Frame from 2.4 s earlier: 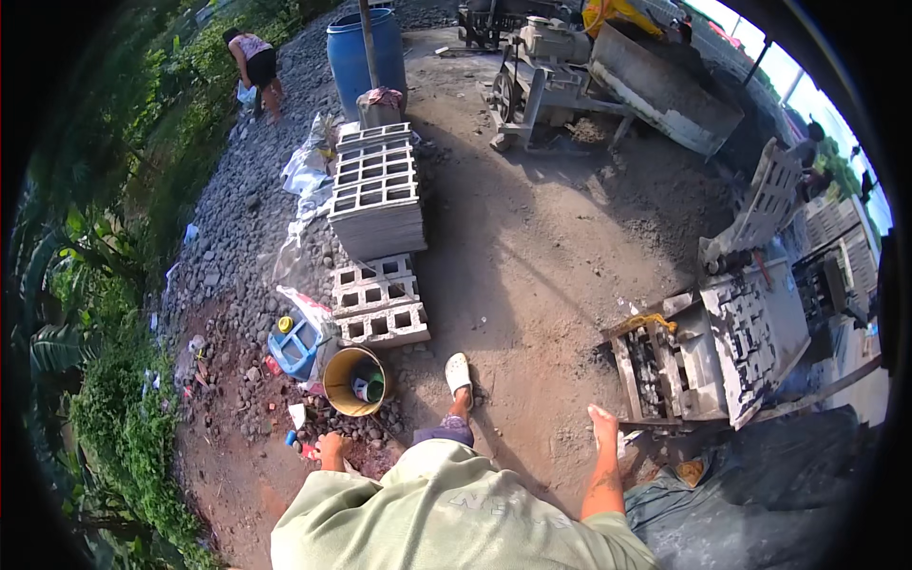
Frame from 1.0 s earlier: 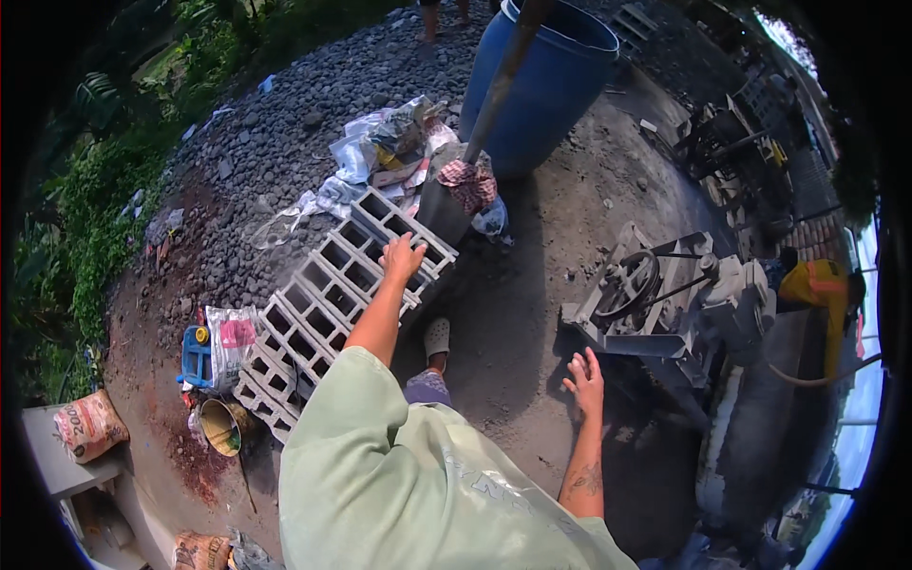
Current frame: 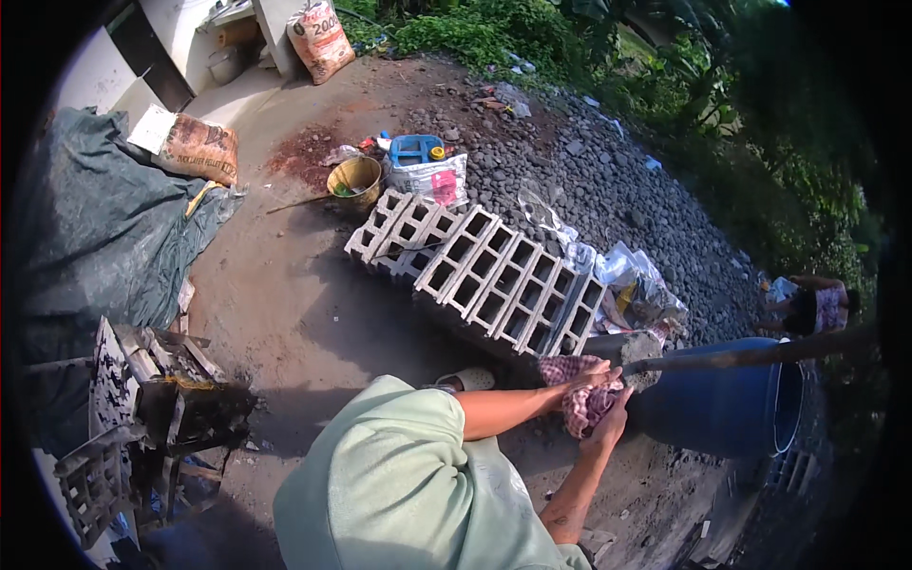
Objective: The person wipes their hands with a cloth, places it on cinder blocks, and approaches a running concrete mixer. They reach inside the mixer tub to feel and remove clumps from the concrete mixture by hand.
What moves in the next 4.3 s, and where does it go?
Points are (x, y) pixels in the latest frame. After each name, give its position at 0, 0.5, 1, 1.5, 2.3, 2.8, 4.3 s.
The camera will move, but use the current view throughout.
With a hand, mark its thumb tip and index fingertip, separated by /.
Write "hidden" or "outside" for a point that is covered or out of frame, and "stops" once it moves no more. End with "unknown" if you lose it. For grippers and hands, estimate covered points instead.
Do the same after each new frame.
red and white checkered cloth: (581, 395) (510, 317) (223, 217) (156, 300) (105, 281) (126, 259) (655, 352)
left hand: (611, 370)/(611, 366) (494, 302)/(493, 293) (131, 245)/(145, 208) (157, 312)/(165, 304) (115, 300)/(112, 299) (129, 279)/(131, 265) (308, 370)/(303, 360)
right hand: (625, 383)/(601, 382) (487, 314)/(501, 293) (206, 207)/(193, 213) (139, 320)/(152, 318) (184, 307)/(174, 307) (125, 168)/(99, 182) (615, 368)/(645, 369)

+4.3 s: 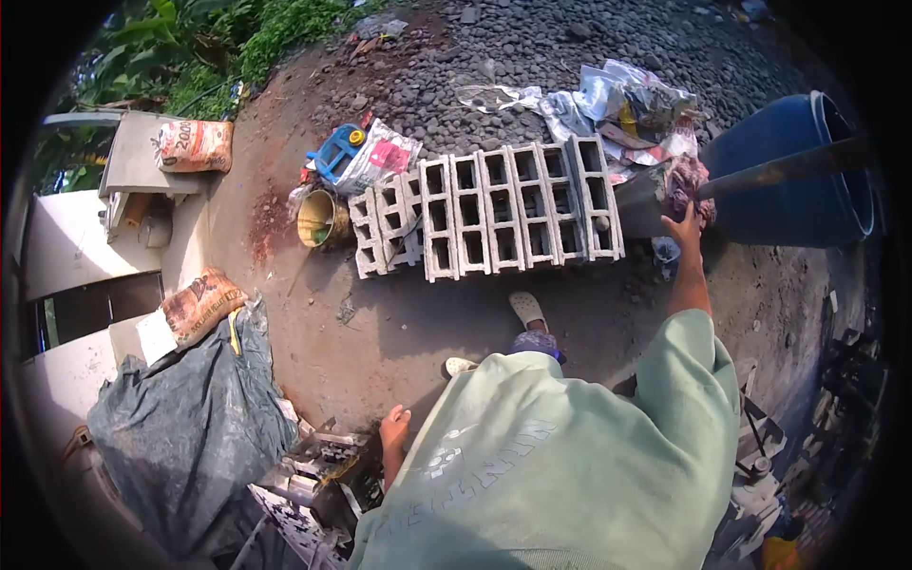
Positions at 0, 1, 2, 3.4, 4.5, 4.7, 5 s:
left hand: (406, 412)/(398, 406) (433, 445)/(434, 441) (421, 434)/(434, 448) (470, 439)/(475, 434) (381, 437)/(386, 436) (347, 438)/(352, 435) (304, 434)/(309, 432)
right hand: (659, 214)/(689, 193) (413, 347)/(437, 338) (290, 346)/(295, 340) (359, 418)/(358, 408) (285, 363)/(288, 354) (268, 343)/(272, 338) (264, 314)/(266, 309)

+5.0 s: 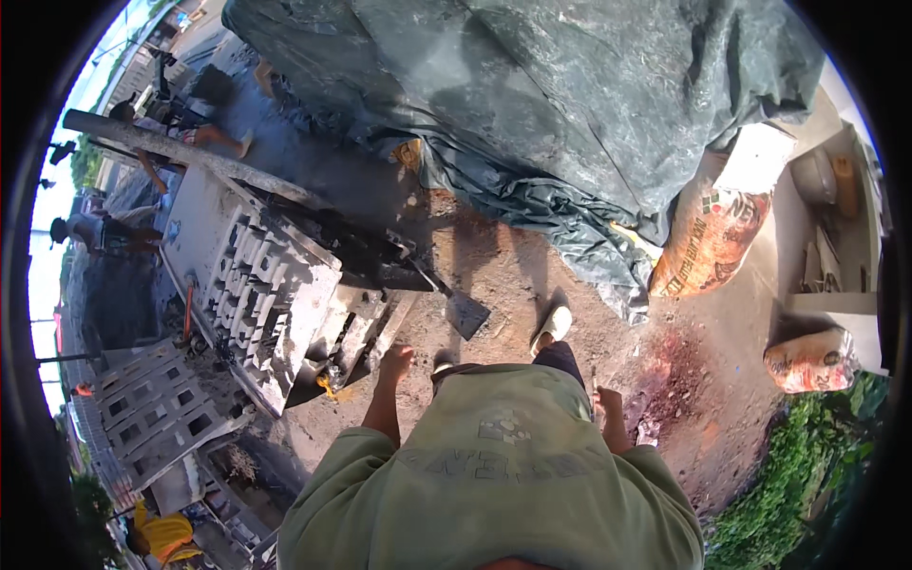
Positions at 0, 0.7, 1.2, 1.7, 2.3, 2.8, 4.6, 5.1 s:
left hand: (417, 351)/(418, 349) (431, 339)/(430, 338) (437, 351)/(437, 348) (574, 437)/(582, 433) (535, 483)/(548, 480) (505, 493)/(521, 491) (387, 543)/(397, 539) (340, 534)/(347, 535)
right hand: (597, 390)/(601, 395) (639, 301)/(636, 300) (663, 255)/(658, 257) (580, 203)/(576, 203) (560, 266)/(560, 262) (471, 315)/(476, 309) (317, 450)/(317, 442) (155, 532)/(150, 529)

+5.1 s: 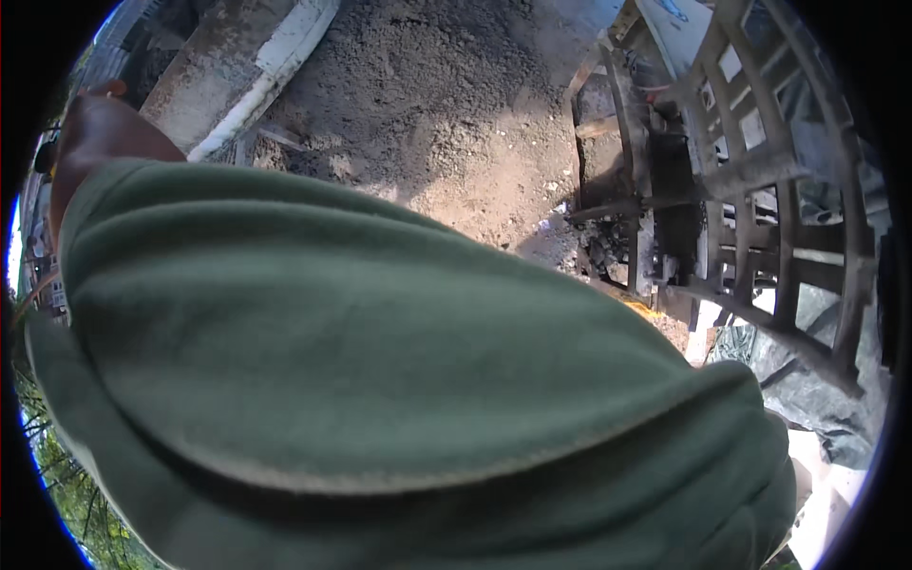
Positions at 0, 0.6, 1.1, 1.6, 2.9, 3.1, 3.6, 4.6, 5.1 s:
left hand: (389, 400)/(396, 406) (352, 334)/(356, 339) (270, 197)/(274, 203) (138, 128)/(133, 138) (122, 126)/(104, 147) (124, 117)/(104, 143) (120, 125)/(111, 139) (148, 116)/(146, 119) (154, 114)/(159, 106)
right hand: (75, 288)/(63, 259) (364, 105)/(373, 100) (498, 191)/(503, 194) outside outside outside outside outside (174, 63)/(176, 57)

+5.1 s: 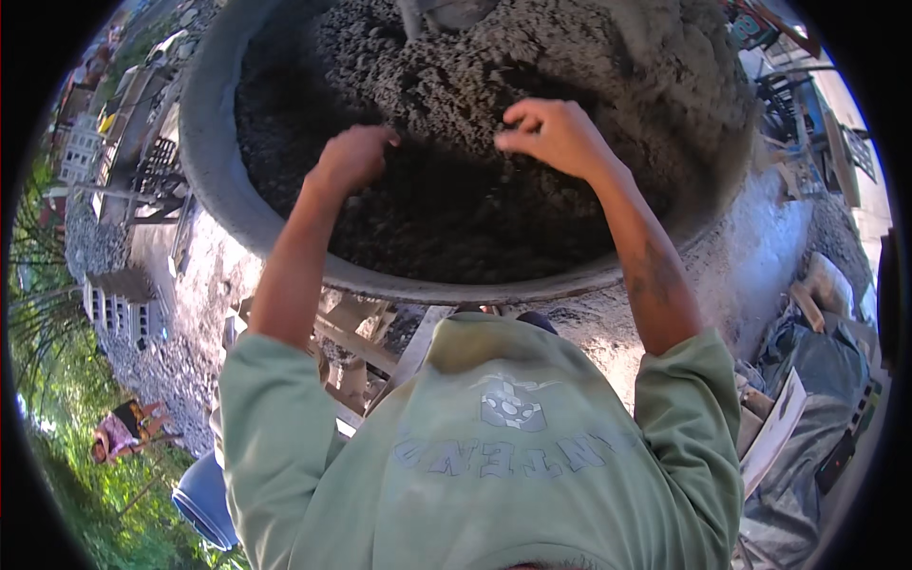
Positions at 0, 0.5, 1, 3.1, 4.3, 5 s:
small concrete clump: hidden (456, 193) (500, 211) hidden hidden hidden
left hand: (379, 158)/(392, 142) (351, 213)/(354, 200) (406, 240)/(416, 221) (337, 278)/(248, 274) (368, 184)/(362, 175) (396, 224)/(388, 197)
right hand: (510, 149)/(512, 120) (468, 203)/(459, 199) (501, 231)/(493, 216) (793, 149)/(784, 129) (617, 176)/(636, 145) (631, 194)/(660, 167)

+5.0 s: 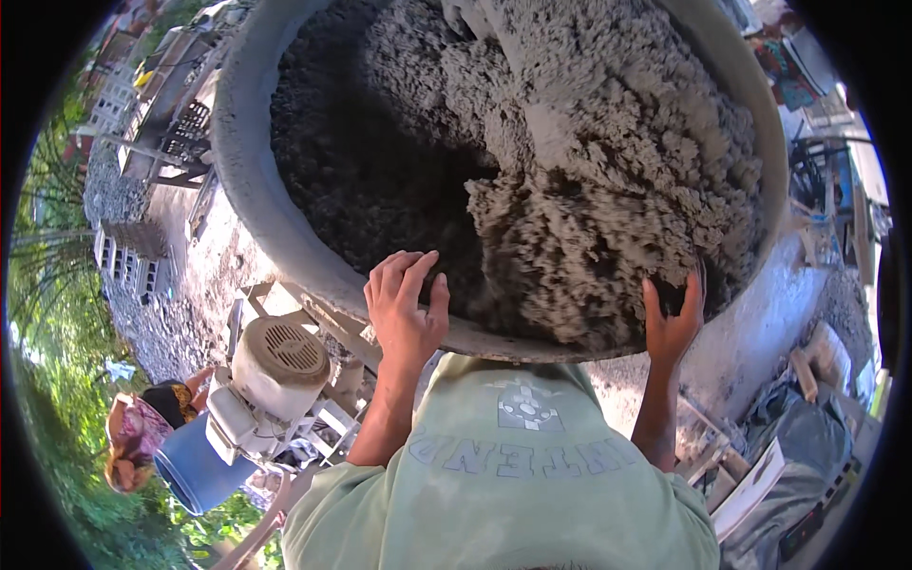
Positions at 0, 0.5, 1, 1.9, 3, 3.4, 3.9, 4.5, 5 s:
small concrete clump: hidden hidden hidden hidden hidden (558, 257) (499, 220) hidden hidden
left hand: (437, 280)/(434, 255) (435, 282)/(436, 267) (427, 268)/(428, 236) (459, 242)/(469, 225) (535, 313)/(533, 305) (509, 319)/(509, 312) (478, 195)/(479, 137) (331, 106)/(316, 55) (250, 148)/(259, 131)
right hand: (656, 282)/(689, 262) (662, 281)/(666, 277) (657, 269)/(662, 256) (598, 194)/(596, 177) (578, 302)/(572, 302) (556, 281)/(550, 275) (496, 184)/(479, 196) (721, 143)/(722, 125) (591, 135)/(602, 122)

